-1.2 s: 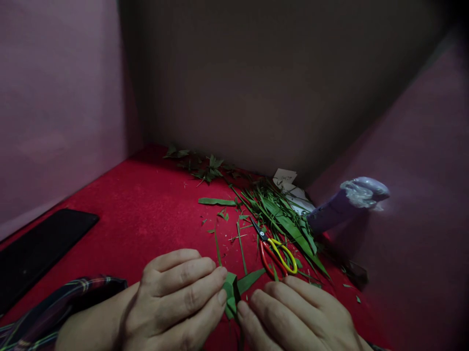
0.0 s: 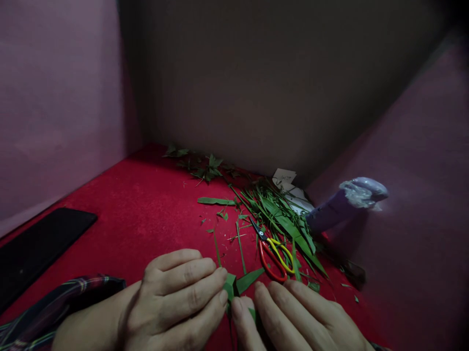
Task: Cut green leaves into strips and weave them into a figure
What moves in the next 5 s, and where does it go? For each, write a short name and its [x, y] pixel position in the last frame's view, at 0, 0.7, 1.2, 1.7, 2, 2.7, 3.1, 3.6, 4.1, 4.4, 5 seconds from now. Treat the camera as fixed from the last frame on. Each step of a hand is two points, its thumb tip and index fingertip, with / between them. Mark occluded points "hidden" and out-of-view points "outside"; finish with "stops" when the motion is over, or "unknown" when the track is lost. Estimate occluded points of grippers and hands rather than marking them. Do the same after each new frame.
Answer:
left hand: [204, 319]/[228, 306] [207, 326]/[228, 312] [204, 329]/[233, 312] [204, 333]/[231, 311] [197, 334]/[228, 310] [199, 336]/[229, 311] [200, 335]/[228, 311] [202, 335]/[230, 311] [202, 324]/[229, 310] [211, 305]/[227, 298] [215, 294]/[228, 293]
right hand: [264, 302]/[245, 300] [252, 303]/[240, 303] [255, 306]/[244, 314] [251, 308]/[237, 310] [248, 309]/[237, 308] [248, 306]/[234, 308] [242, 308]/[234, 310] [246, 301]/[240, 313] [253, 306]/[241, 317] [270, 298]/[254, 290] [246, 295]/[236, 292]

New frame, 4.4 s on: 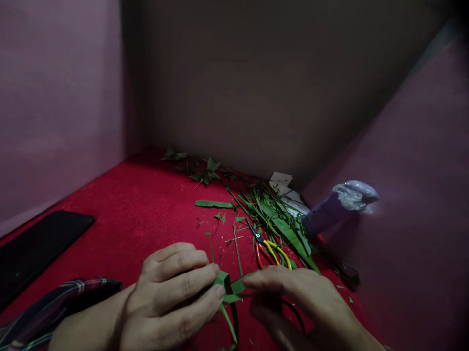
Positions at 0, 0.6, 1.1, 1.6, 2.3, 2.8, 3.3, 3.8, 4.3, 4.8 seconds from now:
woven green leaf figure: [226, 290] [223, 285] [221, 282] [217, 276] [224, 280] [217, 264] [219, 271] [226, 282] [226, 281] [228, 278]
left hand: [206, 304]/[222, 297] [211, 292]/[224, 292] [204, 301]/[223, 290] [202, 285]/[215, 276] [207, 294]/[218, 286] [202, 264]/[212, 264] [202, 276]/[213, 274] [208, 295]/[219, 284] [217, 287]/[223, 279] [222, 282]/[232, 285]
right hand: [263, 296]/[248, 289] [240, 292]/[231, 291] [238, 291]/[224, 298] [277, 296]/[268, 293] [248, 294]/[237, 305] [261, 240]/[239, 285] [250, 275]/[250, 283] [239, 298]/[235, 307] [241, 298]/[231, 308] [244, 285]/[230, 284]

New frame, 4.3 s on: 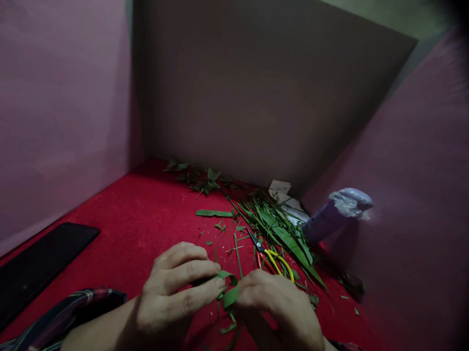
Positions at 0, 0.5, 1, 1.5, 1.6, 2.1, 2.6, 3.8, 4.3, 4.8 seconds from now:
woven green leaf figure: [228, 288] [229, 285] [231, 282] [231, 276] [231, 274] [228, 274] [226, 272] [226, 288] [225, 295] [226, 290]
left hand: [219, 293]/[225, 286] [224, 290]/[234, 292] [220, 279]/[229, 286] [220, 273]/[229, 278] [218, 271]/[228, 276] [211, 271]/[224, 272] [207, 274]/[223, 270] [218, 288]/[231, 282] [217, 298]/[226, 293] [213, 284]/[225, 290]
right hand: [242, 304]/[232, 314] [245, 293]/[232, 291] [245, 290]/[237, 295] [248, 287]/[242, 282] [247, 285]/[242, 279] [246, 283]/[238, 282] [247, 293]/[233, 288] [237, 284]/[230, 276] [237, 282]/[226, 276] [245, 274]/[234, 271]

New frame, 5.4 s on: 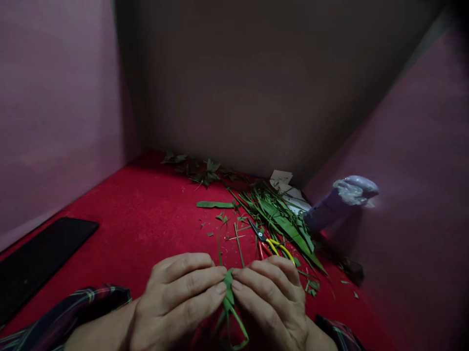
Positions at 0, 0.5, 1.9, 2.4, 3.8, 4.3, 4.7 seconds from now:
woven green leaf figure: [229, 290] [230, 290] [234, 290] [228, 262] [225, 271] stops
left hand: [201, 309]/[226, 294] [199, 302]/[228, 297] [220, 285]/[236, 286] [231, 266]/[229, 262] [232, 260]/[223, 270] [234, 266]/[225, 275] [232, 264]/[223, 269]
right hand: [254, 312]/[236, 290] [253, 305]/[235, 294] [248, 289]/[236, 286] [238, 267]/[238, 276] stops

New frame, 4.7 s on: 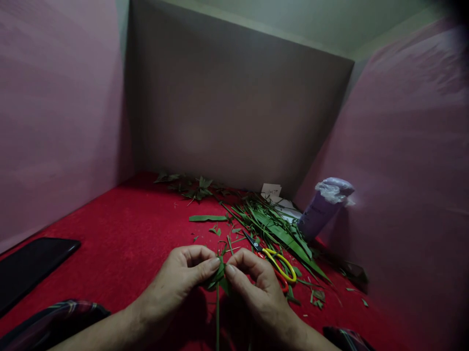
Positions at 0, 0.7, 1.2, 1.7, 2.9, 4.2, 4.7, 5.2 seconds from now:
flat cut green leaf strip: [207, 218] [207, 218] [207, 218] [207, 218] [213, 217] [213, 218] [214, 217] [200, 236]
left hand: [225, 262]/[216, 273] [227, 269]/[218, 269] [228, 268]/[218, 269] [229, 273]/[217, 262] [211, 216]/[209, 212] [213, 214]/[211, 210] [214, 214]/[212, 210] [194, 239]/[200, 232]
right hand: [228, 266]/[231, 281] [228, 267]/[232, 282] [226, 267]/[229, 281] [226, 263]/[226, 273] [225, 263]/[227, 274] stops

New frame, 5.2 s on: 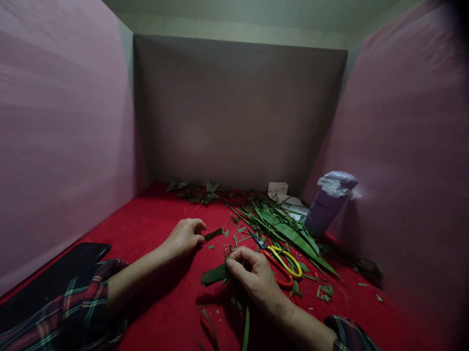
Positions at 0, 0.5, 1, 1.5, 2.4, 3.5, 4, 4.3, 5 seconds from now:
flat cut green leaf strip: [208, 237] [207, 235] [214, 252] [214, 253] [220, 257] [217, 250] [217, 255] stops
left hand: [203, 240]/[208, 234] [205, 239]/[204, 240] [215, 254]/[212, 250] [217, 255]/[214, 255] [221, 263]/[219, 261] [218, 252]/[213, 258] [220, 256]/[216, 260] stops

